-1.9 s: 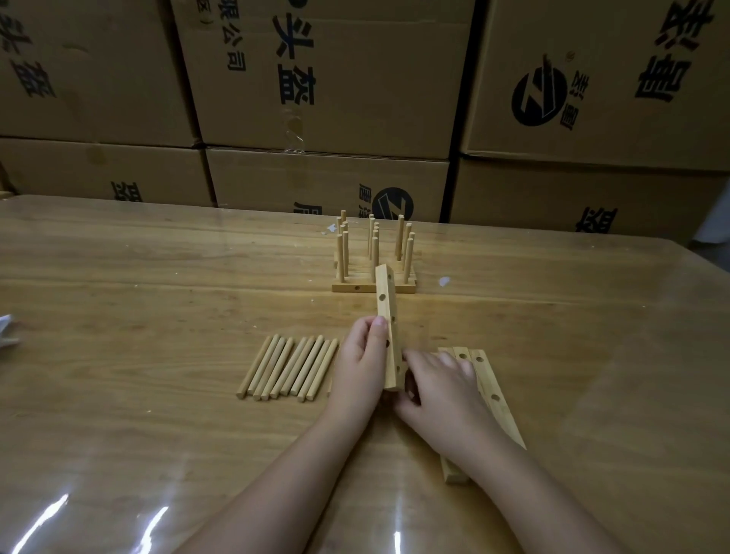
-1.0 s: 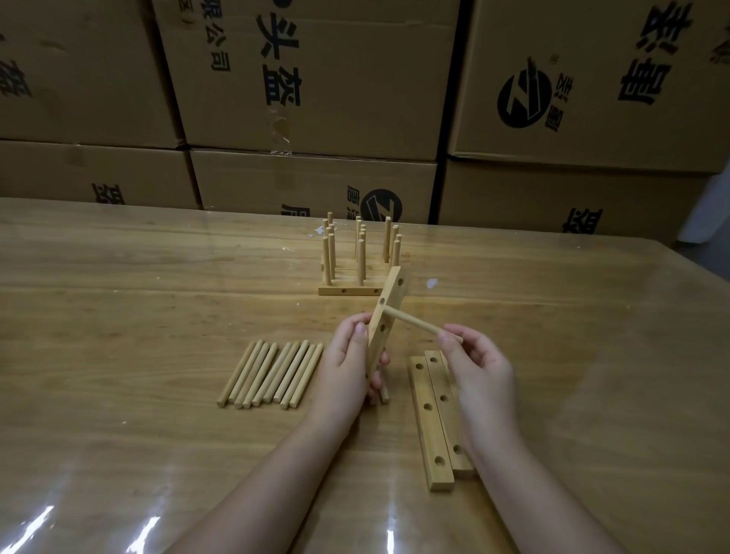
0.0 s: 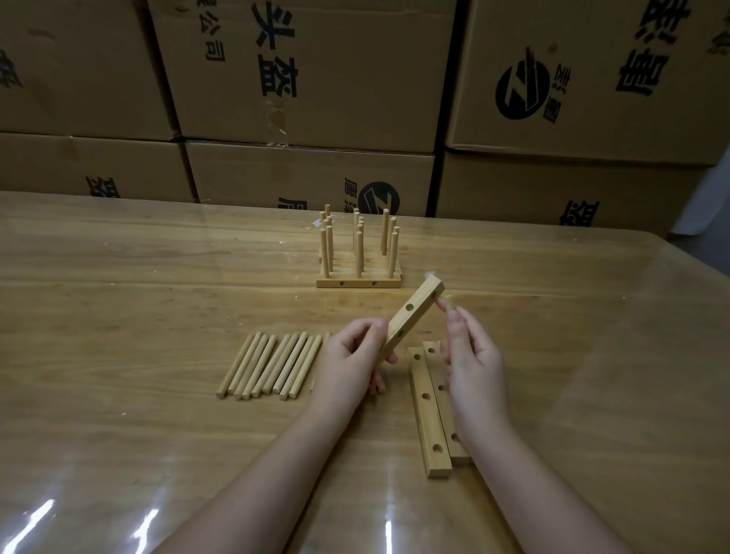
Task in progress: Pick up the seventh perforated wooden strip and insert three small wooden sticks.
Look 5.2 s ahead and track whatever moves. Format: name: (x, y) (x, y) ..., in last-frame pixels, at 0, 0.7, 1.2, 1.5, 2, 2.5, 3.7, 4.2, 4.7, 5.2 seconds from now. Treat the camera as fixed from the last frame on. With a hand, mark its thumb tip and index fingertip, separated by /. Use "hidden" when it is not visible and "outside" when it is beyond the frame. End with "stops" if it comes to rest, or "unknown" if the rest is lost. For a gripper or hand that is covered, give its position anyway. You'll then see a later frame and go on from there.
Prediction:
perforated wooden strip: (403, 322) (413, 331) (409, 332) (384, 315) (383, 316) (359, 303) (337, 312) (339, 313) (354, 310) (391, 330)
small wooden stick: (451, 308) (463, 324) (461, 329) (453, 305) (450, 305) (405, 264) (352, 245) (331, 244) (364, 240) (403, 256)
small wooden stick: hidden hidden hidden (376, 370) (376, 370) (376, 370) (379, 363) (451, 313) (448, 324) (442, 319)
left hand: (382, 322)/(400, 325) (404, 339)/(409, 324) (402, 337)/(411, 329) (370, 316)/(383, 324) (370, 317)/(385, 324) (340, 306)/(360, 306) (323, 311)/(344, 304) (327, 308)/(348, 306) (347, 306)/(367, 306) (391, 331)/(399, 328)
right hand: (451, 313)/(436, 298) (464, 327)/(458, 306) (458, 325)/(456, 317) (483, 318)/(502, 293) (479, 318)/(474, 314) (470, 315)/(452, 302) (383, 365)/(374, 331) (432, 322)/(421, 314) (431, 327)/(425, 320) (443, 315)/(421, 314)

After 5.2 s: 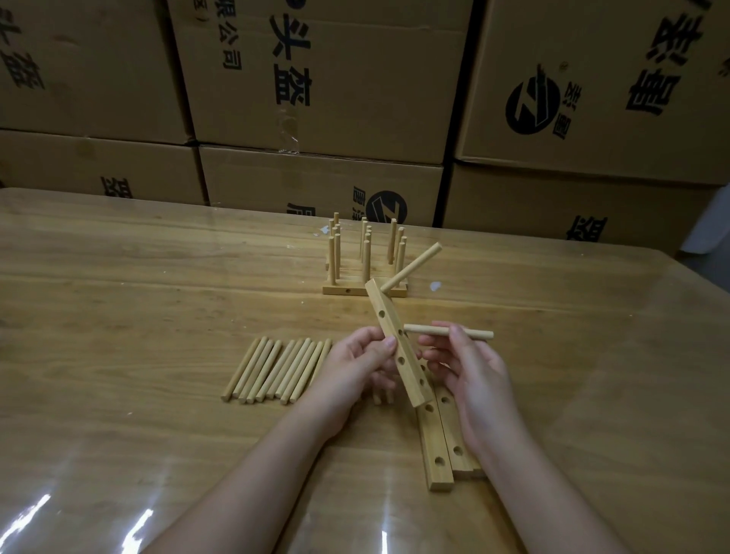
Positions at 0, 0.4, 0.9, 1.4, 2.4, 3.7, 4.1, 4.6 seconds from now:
perforated wooden strip: (397, 340) (400, 343) (403, 349) (403, 353) (403, 348) (383, 330) (360, 317) (365, 319)
small wooden stick: (411, 267) (420, 273) (425, 279) (429, 283) (435, 282) (388, 256) (353, 250) (369, 253)
small wooden stick: (448, 331) (449, 334) (451, 331) (451, 332) (451, 332) (418, 294) (381, 274) (393, 281)
small wooden stick: (362, 385) (362, 385) (362, 385) (362, 385) (362, 385) (362, 385) (362, 385) (377, 388)
left hand: (397, 341)/(405, 339) (402, 348)/(407, 338) (404, 354)/(410, 342) (405, 355)/(414, 345) (406, 352)/(414, 341) (388, 332)/(400, 326) (358, 313)/(375, 312) (365, 315)/(379, 316)
right hand: (449, 327)/(427, 325) (447, 328)/(427, 331) (451, 325)/(429, 337) (446, 327)/(431, 344) (439, 329)/(427, 329) (460, 325)/(441, 321) (396, 363)/(393, 353) (372, 378)/(371, 379)

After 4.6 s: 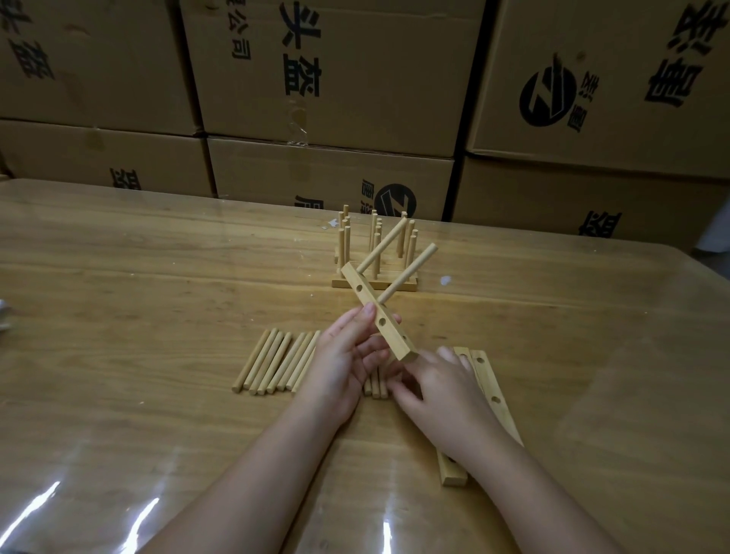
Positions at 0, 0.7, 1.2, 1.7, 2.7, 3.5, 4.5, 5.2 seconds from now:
small wooden stick: (382, 244) (380, 245) (364, 239) (367, 239) (378, 245) (372, 242) (357, 240) (370, 244)
small wooden stick: (407, 273) (406, 272) (385, 267) (388, 268) (398, 274) (391, 272) (404, 273) (414, 281)
small wooden stick: (391, 380) (388, 376) (424, 324) (426, 325) (458, 321) (418, 339) (464, 327) (462, 326)
right hand: (384, 371)/(382, 372) (383, 375)/(390, 381) (455, 326)/(437, 326) (444, 327)/(444, 320) (449, 322)/(437, 306) (407, 347)/(399, 332) (451, 326)/(436, 324) (442, 326)/(435, 327)

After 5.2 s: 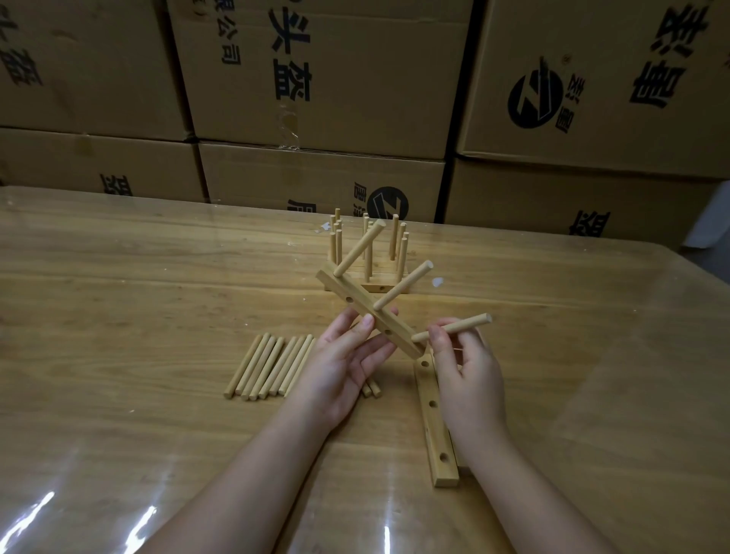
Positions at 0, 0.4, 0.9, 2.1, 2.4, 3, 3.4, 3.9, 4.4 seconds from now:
perforated wooden strip: (371, 313) (375, 317) (377, 318) (380, 326) (382, 326) (382, 326) (367, 320) (397, 329) (383, 339)
small wooden stick: (359, 248) (365, 251) (369, 251) (355, 257) (356, 258) (359, 262) (334, 262) (349, 278) (331, 290)
small wooden stick: (404, 284) (407, 289) (410, 291) (399, 282) (402, 283) (407, 286) (381, 275) (399, 281) (381, 294)
small wooden stick: (452, 328) (448, 327) (447, 331) (445, 309) (447, 309) (451, 310) (428, 288) (444, 287) (428, 294)
left hand: (373, 319)/(379, 300) (379, 324)/(386, 305) (378, 323)/(388, 305) (386, 330)/(388, 318) (389, 333)/(389, 317) (392, 336)/(389, 315) (381, 326)/(382, 312) (345, 299)/(372, 297) (333, 299)/(350, 299)
right hand: (432, 328)/(425, 329) (428, 332)/(422, 335) (423, 334)/(421, 338) (428, 329)/(416, 329) (431, 328)/(419, 332) (429, 328)/(425, 336) (421, 328)/(418, 319) (455, 325)/(443, 316) (440, 326)/(432, 317)

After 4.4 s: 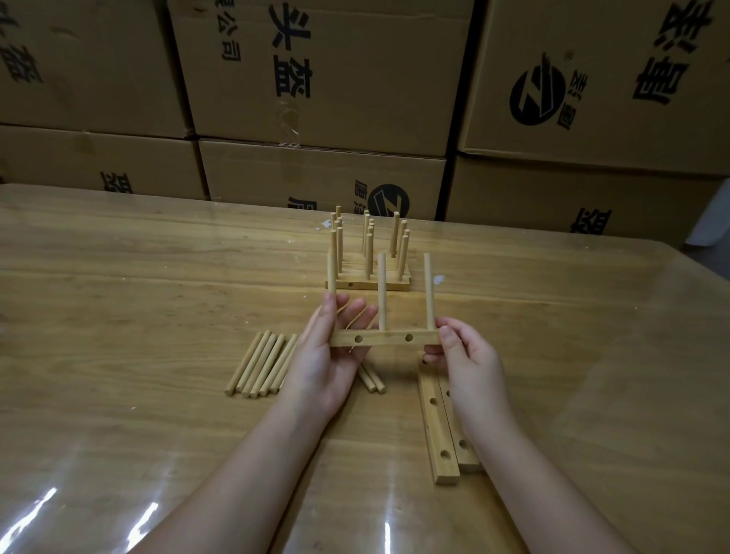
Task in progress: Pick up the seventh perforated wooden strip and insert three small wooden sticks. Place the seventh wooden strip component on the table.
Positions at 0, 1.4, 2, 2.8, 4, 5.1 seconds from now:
perforated wooden strip: (384, 337) (404, 323) (393, 321) (362, 292) stops
small wooden stick: (332, 288) (365, 268) (356, 275) (331, 266) (334, 261) (334, 261)
small wooden stick: (382, 291) (412, 277) (399, 280) (362, 265) (368, 262) (368, 262)
small wooden stick: (429, 291) (461, 285) (452, 285) (399, 264) (405, 261) (405, 261)
left hand: (334, 296)/(351, 296) (363, 309)/(362, 299) (346, 319)/(348, 301) (327, 293)/(319, 285) (374, 311)/(384, 311) (424, 357)/(435, 359)
right hand: (442, 324)/(433, 314) (467, 322)/(460, 309) (465, 322)/(469, 303) (451, 329)/(440, 316) (452, 332)/(441, 320) (447, 357)/(479, 346)

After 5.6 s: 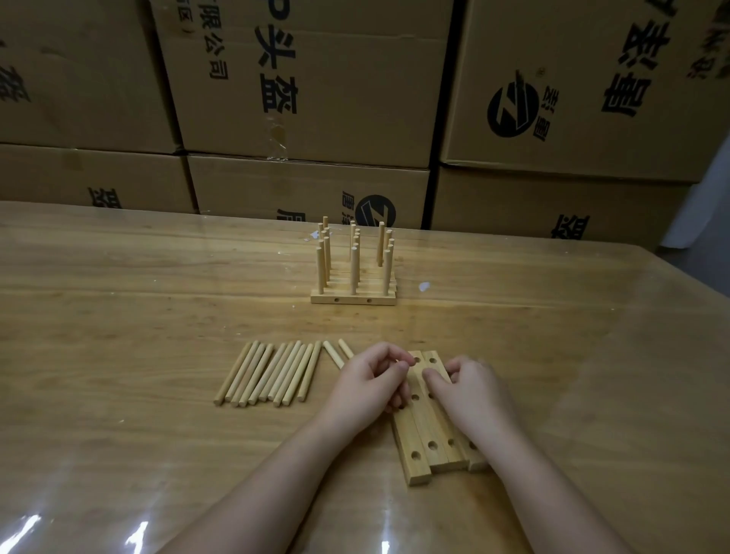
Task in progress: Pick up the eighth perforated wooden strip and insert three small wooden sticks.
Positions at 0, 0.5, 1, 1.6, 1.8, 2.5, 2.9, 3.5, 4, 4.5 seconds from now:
perforated wooden strip: (467, 414) (476, 357) (385, 346) (356, 329) (356, 328) (370, 330) (374, 331) (383, 329) (385, 333) (382, 335)
small wooden stick: (349, 351) (349, 351) (349, 351) (368, 373) (374, 380) (425, 309) (420, 310) (442, 312) (447, 317) (451, 321)
left hand: (405, 363)/(417, 365) (410, 355)/(419, 357) (390, 333)/(409, 344) (353, 314)/(385, 325) (353, 316)/(383, 326) (362, 319)/(394, 321) (371, 323)/(396, 325) (383, 329)/(398, 307) (385, 334)/(400, 309) (381, 332)/(399, 314)
right hand: (425, 363)/(441, 365) (484, 316)/(495, 299) (408, 344)/(399, 329) (368, 382)/(367, 374) (368, 382)/(366, 370) (433, 334)/(429, 327) (432, 333)/(425, 323) (462, 332)/(450, 315) (465, 334)/(449, 316) (465, 329)/(457, 321)

